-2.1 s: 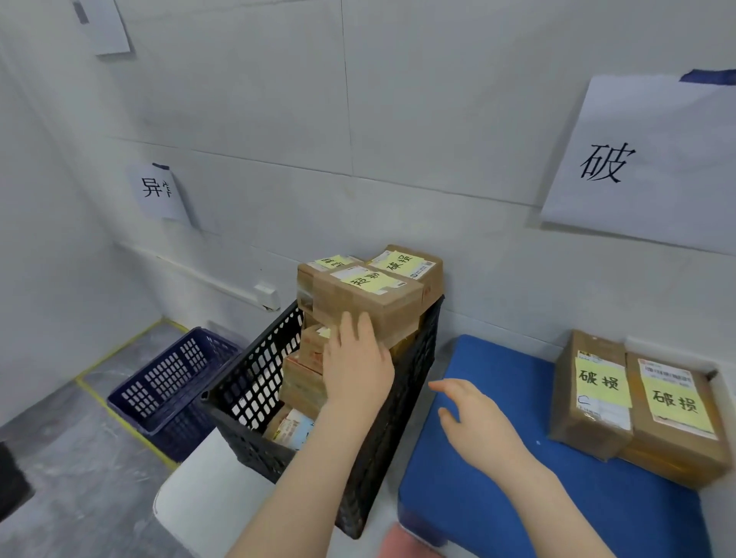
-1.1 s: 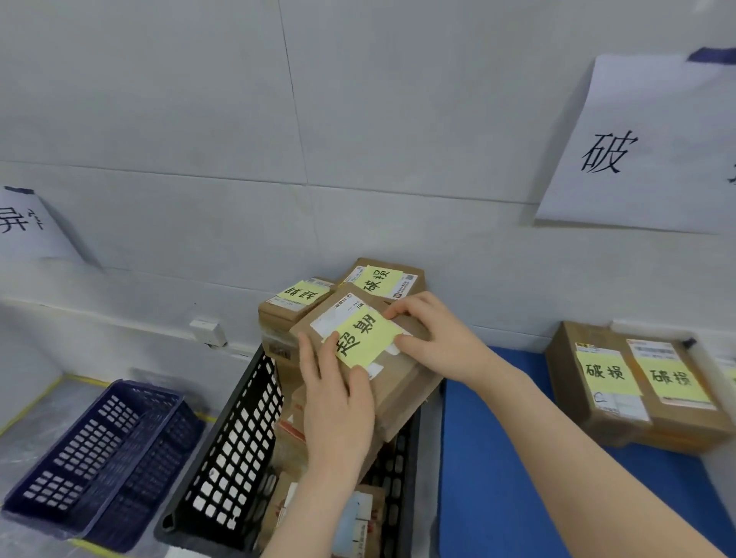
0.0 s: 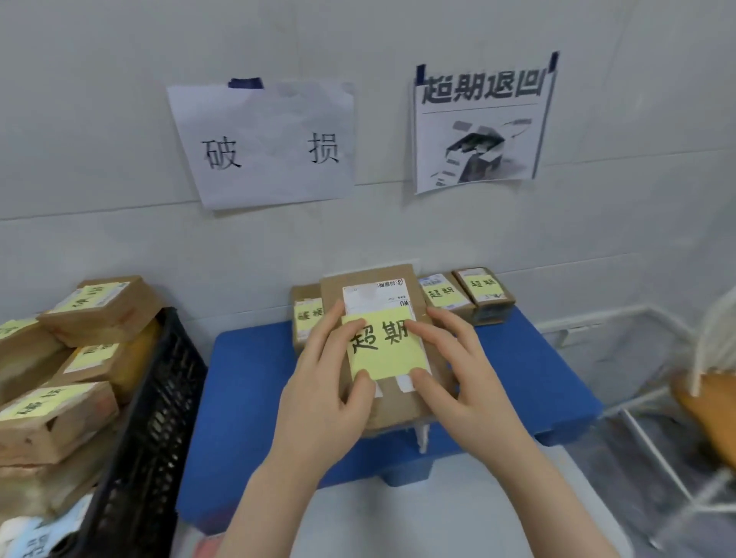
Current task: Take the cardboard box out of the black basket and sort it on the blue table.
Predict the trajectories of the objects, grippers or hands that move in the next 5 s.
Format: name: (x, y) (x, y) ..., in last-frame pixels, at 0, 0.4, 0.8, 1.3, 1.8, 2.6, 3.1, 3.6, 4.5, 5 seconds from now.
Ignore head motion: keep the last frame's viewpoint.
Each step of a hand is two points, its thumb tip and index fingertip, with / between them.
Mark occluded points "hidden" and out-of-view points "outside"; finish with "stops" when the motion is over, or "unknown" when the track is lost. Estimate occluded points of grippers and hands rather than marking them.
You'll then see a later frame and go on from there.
large cardboard box with yellow 超期 note: (379, 345) (479, 334) (504, 364) (467, 381) (438, 359) (436, 350) (430, 347) stops
left hand: (362, 372)/(369, 321) (459, 349)/(467, 308) (488, 360)/(492, 335) (457, 380)/(455, 360) (438, 360)/(429, 340) (432, 336)/(427, 314) (290, 380)/(269, 352) (83, 458)/(78, 425) (34, 416)/(26, 402) (7, 437)/outside
right hand: (413, 370)/(404, 325) (511, 358)/(507, 317) (529, 373)/(521, 342) (486, 389)/(477, 362) (456, 360)/(449, 338) (452, 344)/(444, 328) (338, 348)/(320, 337) (147, 415)/(131, 398) (72, 393)/(59, 388) (45, 416)/(25, 408)

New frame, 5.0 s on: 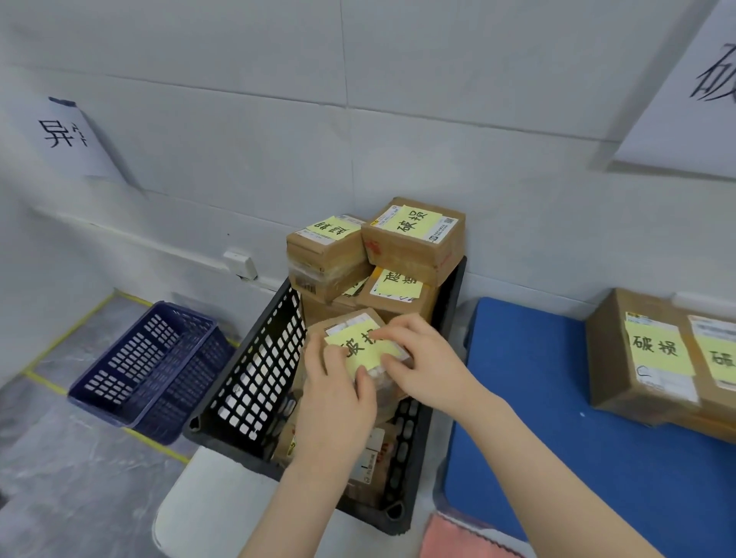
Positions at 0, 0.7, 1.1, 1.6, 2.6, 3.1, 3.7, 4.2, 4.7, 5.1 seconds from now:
small cardboard box with yellow 破损 note: (357, 351) (545, 364) (559, 397) (538, 375) (574, 318) (572, 326) stops
medium cardboard box with yellow 破损 note: (414, 237) (414, 237) (414, 237) (414, 237) (414, 237) (414, 234) (401, 253) (499, 266) (603, 439) (657, 505)
left hand: (363, 366)/(346, 353) (548, 396)/(559, 348) (558, 410)/(569, 382) (538, 386)/(540, 354) (579, 320)/(579, 295) (446, 251)/(449, 223) (412, 244)/(398, 224) (525, 281)/(531, 244) (662, 499)/(673, 455) outside/(735, 537)
right hand: (385, 353)/(368, 334) (585, 405)/(575, 363) (589, 432)/(572, 396) (572, 397)/(554, 363) (584, 355)/(581, 319) (503, 256)/(484, 230) (433, 244)/(424, 234) (554, 301)/(559, 268) (688, 523)/(699, 489) outside

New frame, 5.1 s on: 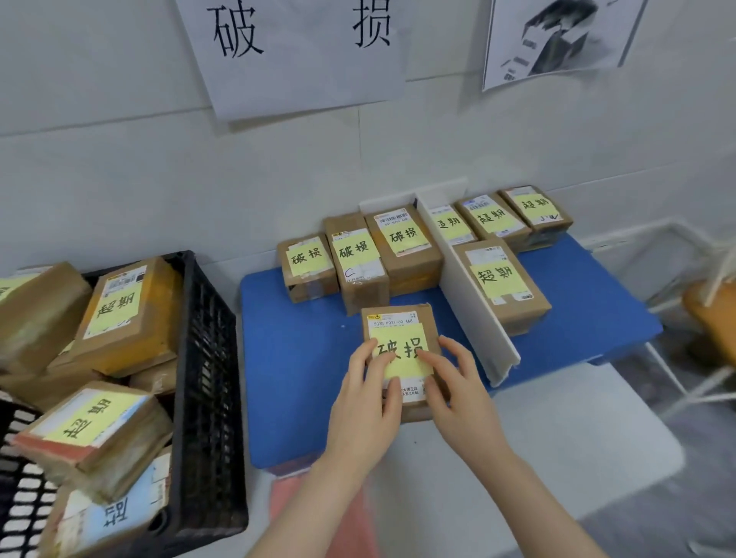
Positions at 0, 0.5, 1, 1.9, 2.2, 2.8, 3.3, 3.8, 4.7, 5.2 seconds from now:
medium cardboard box with yellow 破损 note: (403, 357) (422, 323) (425, 304) (421, 314) stops
red-striped cardboard box with yellow 超期 note: (92, 437) (92, 437) (92, 437) (92, 437) (108, 432) (106, 434) (131, 364) (443, 312) (609, 247) (660, 237)
left hand: (395, 377)/(395, 352) (426, 342)/(421, 319) (430, 322)/(422, 301) (125, 418)/(131, 390) (34, 450)/(6, 438) (73, 445)/(62, 423) (83, 412)/(79, 360) (460, 358)/(439, 299) (627, 268)/(603, 221) (674, 252)/(641, 222)
right hand: (427, 377)/(417, 353) (435, 341)/(432, 306) (430, 318)/(431, 289) (229, 380)/(199, 372) (147, 387)/(111, 387) (99, 420)/(79, 414) (138, 378)/(108, 349) (491, 330)/(472, 297) (665, 263)/(637, 229) (703, 246)/(673, 224)

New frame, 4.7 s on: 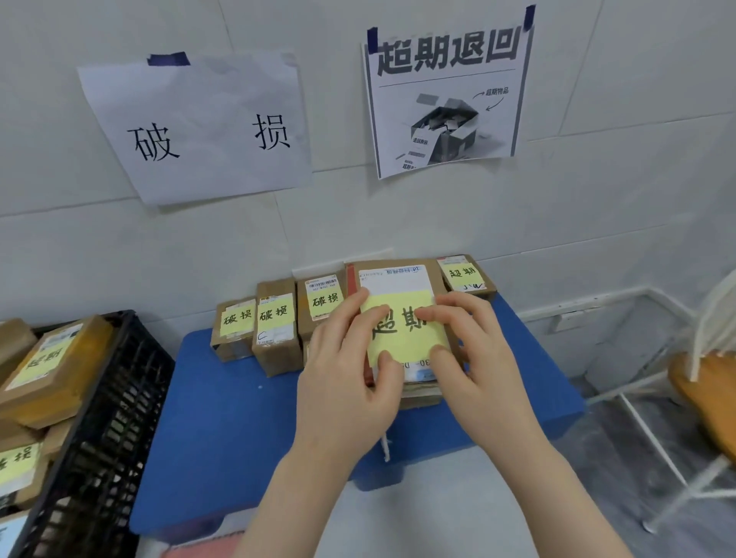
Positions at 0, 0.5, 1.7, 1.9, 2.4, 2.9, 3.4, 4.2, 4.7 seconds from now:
red-striped cardboard box with yellow 超期 note: (399, 328) (473, 324) (466, 359) (454, 352) (449, 339) (456, 332) stops
left hand: (382, 351)/(386, 305) (487, 333)/(473, 301) (475, 364)/(464, 349) (458, 356)/(448, 344) (459, 337)/(442, 319) (462, 335)/(439, 310) (216, 492)/(186, 450) outside outside
right hand: (437, 347)/(415, 313) (527, 327)/(502, 304) (498, 364)/(482, 343) (487, 347)/(470, 329) (475, 333)/(462, 313) (472, 325)/(456, 301) (283, 438)/(256, 412) (27, 527)/(0, 502) outside

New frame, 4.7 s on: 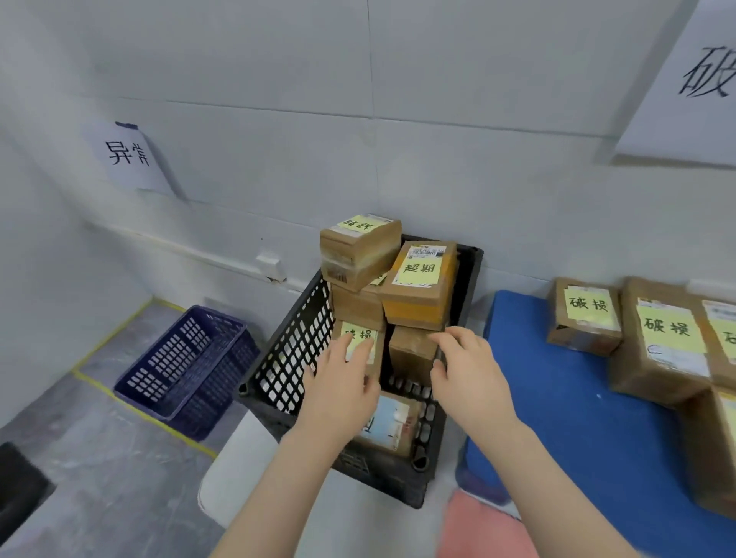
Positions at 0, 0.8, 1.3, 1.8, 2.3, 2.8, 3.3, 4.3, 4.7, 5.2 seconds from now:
orange-taped cardboard box with yellow 超期 note: (420, 281) (423, 271) (434, 266) (536, 282) outside outside outside outside outside outside
left hand: (372, 371)/(369, 336) (415, 268)/(413, 256) (424, 282)/(429, 253) (516, 311)/(526, 274) outside outside outside outside outside outside
right hand: (440, 357)/(430, 331) (431, 274)/(435, 260) (440, 281)/(445, 258) (556, 316)/(551, 280) outside outside outside outside outside outside

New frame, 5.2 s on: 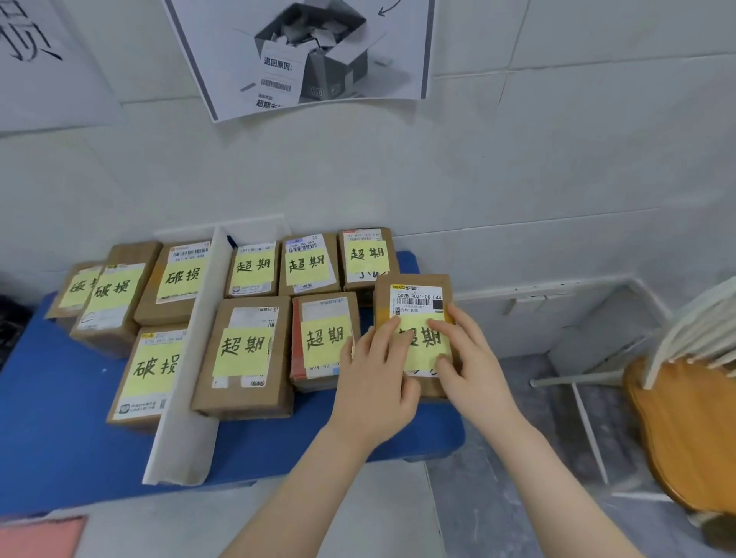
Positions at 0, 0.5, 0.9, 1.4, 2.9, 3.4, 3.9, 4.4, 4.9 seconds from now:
orange-taped cardboard box with yellow 超期 note: (415, 334) (398, 334) (398, 335) (369, 358) hidden hidden hidden hidden hidden
left hand: (409, 373)/(408, 336) (387, 370)/(386, 341) (385, 365)/(385, 339) (213, 404)/(197, 343) outside outside outside outside outside
right hand: (443, 358)/(428, 323) (421, 350)/(410, 320) (419, 347)/(409, 316) (279, 373)/(260, 326) outside outside outside outside outside

